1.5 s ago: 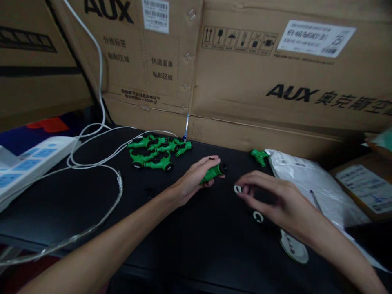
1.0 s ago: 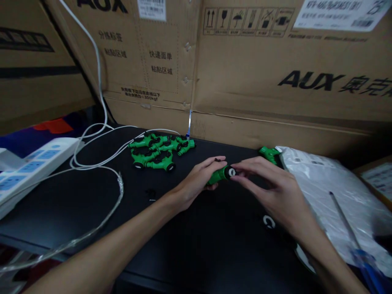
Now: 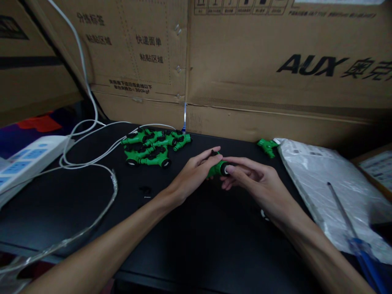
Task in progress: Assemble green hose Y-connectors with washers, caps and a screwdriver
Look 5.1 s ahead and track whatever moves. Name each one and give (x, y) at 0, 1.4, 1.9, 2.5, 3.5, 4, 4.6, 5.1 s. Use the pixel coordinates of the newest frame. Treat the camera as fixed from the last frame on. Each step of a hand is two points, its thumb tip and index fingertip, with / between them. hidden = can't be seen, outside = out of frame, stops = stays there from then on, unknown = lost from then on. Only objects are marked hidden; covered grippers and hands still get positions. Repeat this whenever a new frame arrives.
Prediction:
green Y-connector with black cap: (216, 168) (215, 165) (215, 165) (224, 161) (223, 163) (219, 173) (220, 171) (220, 169)
left hand: (224, 155)/(221, 147) (223, 171)/(218, 149) (222, 172)/(218, 147) (231, 163)/(227, 148) (230, 166)/(227, 150) (221, 154)/(226, 170) (226, 164)/(229, 156) (228, 167)/(225, 154)
right hand: (226, 168)/(219, 160) (223, 174)/(222, 169) (222, 174)/(224, 172) (224, 175)/(221, 158) (225, 177)/(222, 158) (222, 174)/(223, 163) (222, 178)/(221, 162) (225, 177)/(221, 162)

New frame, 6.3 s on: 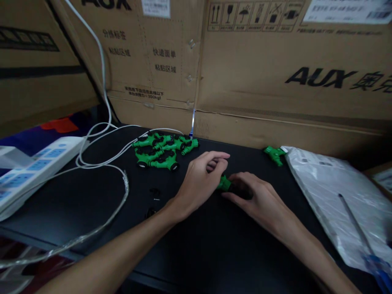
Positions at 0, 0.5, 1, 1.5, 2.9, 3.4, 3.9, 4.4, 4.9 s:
green Y-connector with black cap: (224, 183) (203, 181) (185, 169) stops
blue-handled screwdriver: (371, 254) (371, 254) (371, 254) (371, 254) hidden hidden hidden (279, 155) (280, 160)
small black valve knob: (155, 192) (155, 192) hidden hidden hidden (191, 191) (195, 200) (191, 194) (209, 201)
right hand: (227, 192)/(229, 186) (216, 188)/(211, 183) unknown

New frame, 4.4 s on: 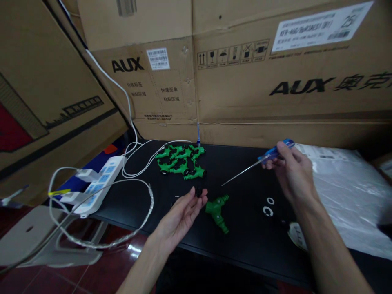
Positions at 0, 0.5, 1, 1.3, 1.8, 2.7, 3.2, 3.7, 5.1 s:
blue-handled screwdriver: (260, 160) (261, 166) (262, 167) (273, 168) (273, 178) (269, 180) (268, 180) (266, 181) (235, 161)
small black valve knob: (200, 191) (213, 195) (219, 200) (220, 200) (220, 203) stops
small silver screw: (178, 197) (178, 197) (178, 197) (178, 197) (184, 195) (198, 190) (220, 199) hidden (221, 200)
left hand: (194, 192)/(197, 192) (213, 200)/(212, 193) (223, 205)/(223, 198) (224, 207)/(220, 203) (191, 200)/(188, 194) (199, 194)/(198, 193) (220, 202)/(221, 200) (218, 204)/(225, 199) (221, 207)/(222, 203)
right hand: (278, 142)/(277, 154) (277, 144)/(275, 158) (283, 144)/(282, 156) (308, 144)/(292, 153) (302, 146)/(282, 157) (284, 148)/(272, 159) (282, 149)/(269, 160) (281, 148)/(268, 159) (248, 134)/(235, 145)

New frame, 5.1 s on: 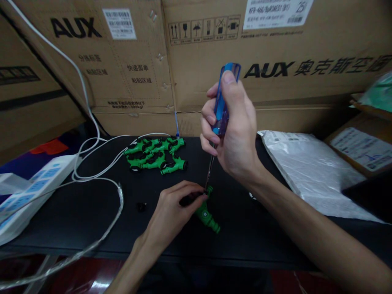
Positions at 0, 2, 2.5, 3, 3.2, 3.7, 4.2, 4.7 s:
green Y-connector body: (204, 211) hidden hidden (200, 201) (202, 206) (202, 214) stops
blue-handled screwdriver: (216, 141) (205, 105) (209, 113) (200, 128) hidden (203, 127) (199, 114) (189, 106)
right hand: (232, 57)/(216, 96) (203, 72)/(195, 88) (230, 58)/(208, 86) (211, 70)/(196, 95) unknown

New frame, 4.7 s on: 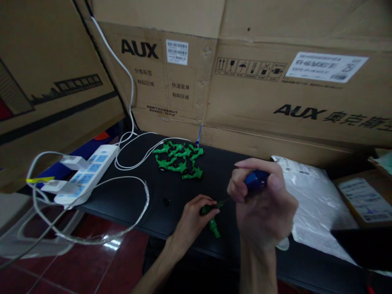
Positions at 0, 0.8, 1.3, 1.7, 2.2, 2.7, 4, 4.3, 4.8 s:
blue-handled screwdriver: (242, 189) (252, 196) (238, 178) (241, 186) (239, 191) (247, 192) (243, 189) (237, 188) (240, 185)
right hand: (272, 173)/(244, 166) (282, 170)/(269, 172) (248, 153)/(238, 172) (273, 171)/(247, 180) (251, 168)/(243, 172) (285, 166)/(273, 171) (265, 166)/(256, 169) (256, 183)/(244, 209) (256, 174)/(233, 179)

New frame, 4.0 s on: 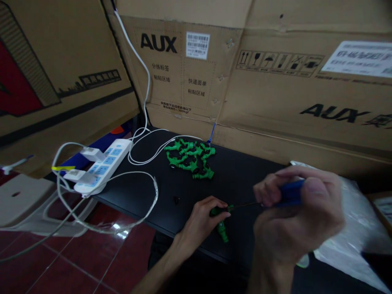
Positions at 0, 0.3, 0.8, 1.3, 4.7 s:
green Y-connector body: (220, 220) (220, 220) (221, 220) (220, 220) (214, 208)
blue-handled screwdriver: (273, 199) (270, 196) (266, 194) (282, 208) hidden
small black valve knob: (225, 209) (225, 209) (225, 209) (224, 209) (220, 202)
right hand: (303, 175)/(291, 178) (299, 196)/(283, 225) (295, 184)/(264, 187) (338, 188)/(326, 191) unknown

